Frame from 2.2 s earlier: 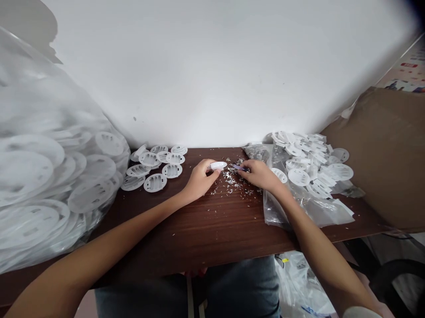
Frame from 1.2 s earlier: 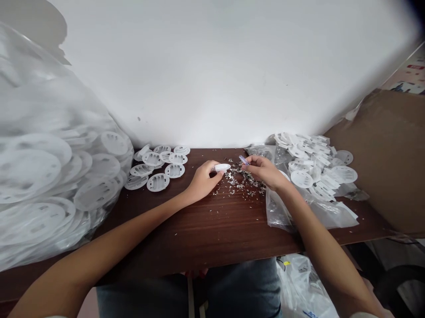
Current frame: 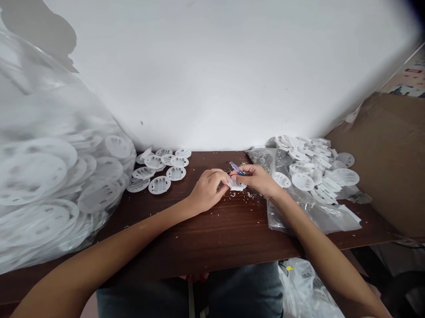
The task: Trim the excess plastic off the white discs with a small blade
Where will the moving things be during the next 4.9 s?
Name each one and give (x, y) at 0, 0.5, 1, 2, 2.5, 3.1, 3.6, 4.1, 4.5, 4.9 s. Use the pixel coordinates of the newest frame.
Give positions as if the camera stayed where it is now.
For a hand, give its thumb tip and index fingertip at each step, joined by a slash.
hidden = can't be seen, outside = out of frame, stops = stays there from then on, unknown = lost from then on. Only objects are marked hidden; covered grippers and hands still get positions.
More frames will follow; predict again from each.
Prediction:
small purple-handled blade: (237, 169) (237, 172) (235, 169) (232, 170) (232, 171) (232, 169) (234, 172) (230, 175) (229, 176) (230, 185)
white slotted plastic disc: (236, 184) (238, 186) (236, 185) (235, 184) (236, 186) (234, 186) (219, 167) (217, 165) (217, 165) (220, 167)
left hand: (225, 184)/(227, 184) (226, 185)/(229, 184) (224, 185)/(228, 181) (227, 187)/(231, 180) (229, 190)/(234, 187) (229, 190)/(233, 181) (220, 173)/(216, 165) (222, 173)/(216, 163) (221, 173)/(213, 162) (222, 175)/(216, 164)
right hand: (233, 177)/(231, 176) (232, 179)/(229, 178) (233, 175)/(235, 179) (230, 176)/(235, 181) (230, 174)/(237, 183) (229, 173)/(237, 182) (232, 168)/(232, 179) (228, 177)/(229, 177) (227, 178)/(229, 178) (227, 182)/(225, 178)

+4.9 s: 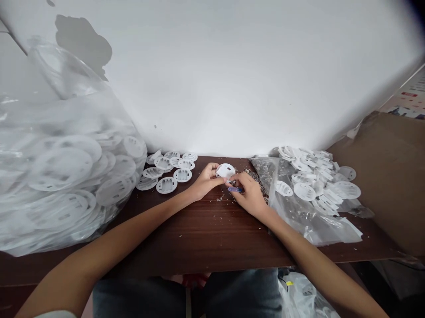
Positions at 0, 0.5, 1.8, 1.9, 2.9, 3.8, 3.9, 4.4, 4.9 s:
small purple-handled blade: (234, 189) (234, 190) (238, 186) (238, 184) (232, 181) (241, 174) (241, 176) (249, 167) (254, 168)
white slotted plastic disc: (226, 171) (226, 173) (221, 171) (219, 170) (220, 171) (223, 168) (226, 169) (227, 172) (234, 177)
left hand: (227, 179)/(221, 168) (227, 181)/(222, 171) (225, 178)/(218, 168) (224, 176)/(217, 167) (225, 177)/(220, 172) (228, 175)/(222, 163) (229, 177)/(224, 166) (225, 178)/(231, 172) (233, 191)/(241, 173)
right hand: (231, 186)/(230, 182) (233, 186)/(231, 184) (233, 184)/(230, 180) (233, 184)/(230, 180) (232, 183)/(231, 181) (236, 177)/(237, 178) (234, 178)/(237, 177) (246, 169)/(245, 176) (243, 172)/(248, 173)

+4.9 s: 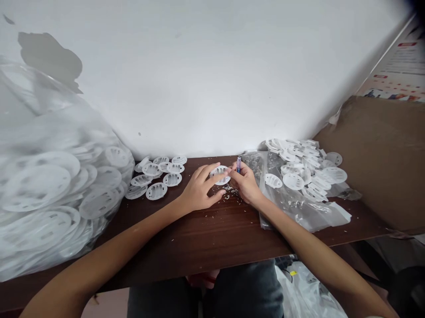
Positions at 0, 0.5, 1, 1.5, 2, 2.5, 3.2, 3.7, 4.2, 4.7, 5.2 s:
small purple-handled blade: (239, 165) (274, 163) (295, 174) (242, 159) (255, 180) (250, 180) (246, 165) (237, 169) stops
white slotted plastic disc: (220, 176) (169, 166) (163, 169) (158, 171) stops
white slotted plastic disc: (273, 180) (282, 180) (292, 180) (217, 172) (219, 173) (219, 175) (224, 179) stops
left hand: (222, 190)/(227, 172) (181, 173)/(176, 158) (185, 171)/(181, 159) (219, 167)/(220, 166) (215, 168)/(218, 167) (217, 170)/(219, 169) (220, 174)/(225, 171) stops
right hand: (228, 170)/(235, 171) (262, 166)/(266, 170) (287, 174)/(285, 175) (237, 169)/(234, 168) (254, 189)/(254, 188) (247, 186)/(249, 187) (235, 171)/(234, 168) (227, 174)/(228, 174) stops

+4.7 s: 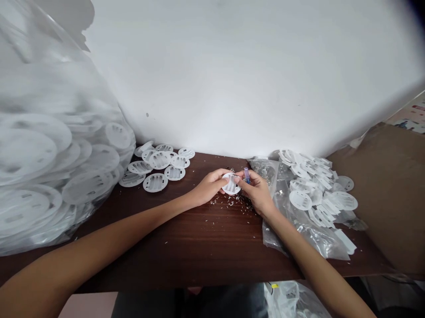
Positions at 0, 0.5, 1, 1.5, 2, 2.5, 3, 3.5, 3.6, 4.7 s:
small purple-handled blade: (247, 176) (245, 176) (245, 175) (246, 176) (245, 177) (241, 178) (244, 178) (242, 181) (241, 179) (238, 184)
white slotted plastic disc: (231, 184) (230, 183) (231, 186) (229, 182) (230, 182) (231, 177) (229, 177) (229, 179) (226, 178) (223, 180)
left hand: (231, 179)/(235, 175) (230, 180)/(234, 176) (231, 181)/(234, 174) (223, 166)/(233, 174) (232, 177)/(232, 180) (231, 178)/(228, 180) (229, 175)/(229, 178) (230, 181)/(230, 167) (230, 180)/(229, 168) (227, 181)/(228, 170)

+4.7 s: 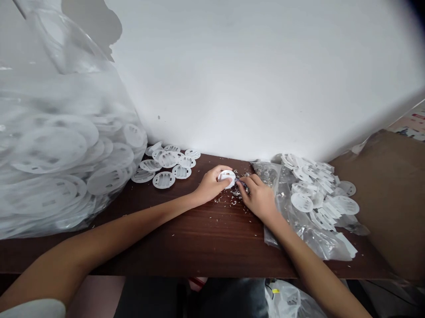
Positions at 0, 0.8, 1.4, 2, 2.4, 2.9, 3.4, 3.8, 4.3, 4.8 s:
small purple-handled blade: (242, 184) (264, 173) (253, 180) (252, 179) (252, 190) (252, 181) (254, 179) (255, 175) (258, 174) (261, 171)
left hand: (231, 180)/(232, 170) (232, 175)/(228, 165) (229, 175)/(223, 169) (230, 174)/(222, 166) (231, 175)/(226, 166) (231, 176)/(228, 169) (233, 176)/(230, 172) (236, 181)/(234, 175) (239, 185)/(237, 177) (238, 178)/(237, 174)
right hand: (240, 184)/(240, 182) (258, 170)/(255, 173) (248, 184)/(248, 188) (248, 180)/(248, 184) (247, 193)/(246, 194) (247, 183)/(249, 186) (246, 181)/(246, 180) (245, 178)/(246, 178) (245, 176)/(245, 178) (251, 170)/(249, 174)

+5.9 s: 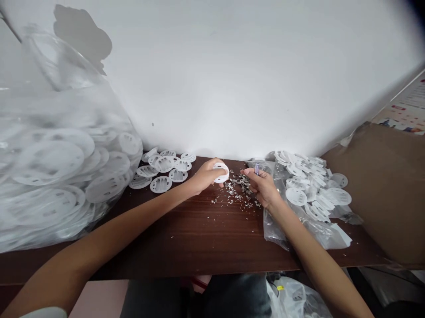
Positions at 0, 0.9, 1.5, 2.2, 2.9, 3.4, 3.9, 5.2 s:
small purple-handled blade: (256, 170) (257, 170) (260, 169) (247, 175) (244, 176) (242, 174) (240, 178) (238, 178)
white slotted plastic disc: (220, 172) (216, 172) (224, 172) (236, 188) (236, 190) (236, 189) (236, 193) (218, 167)
left hand: (228, 171)/(227, 170) (221, 166)/(220, 166) (224, 179)/(228, 169) (227, 191)/(233, 190) (226, 191)/(235, 189) (226, 192)/(234, 190) (228, 193)/(236, 190) (223, 172)/(221, 166)
right hand: (246, 171)/(246, 172) (245, 171)/(244, 173) (248, 169)/(249, 171) (237, 180)/(238, 181) (233, 183)/(235, 184) (237, 177)/(237, 183) (234, 184)/(235, 187) (239, 176)/(234, 182)

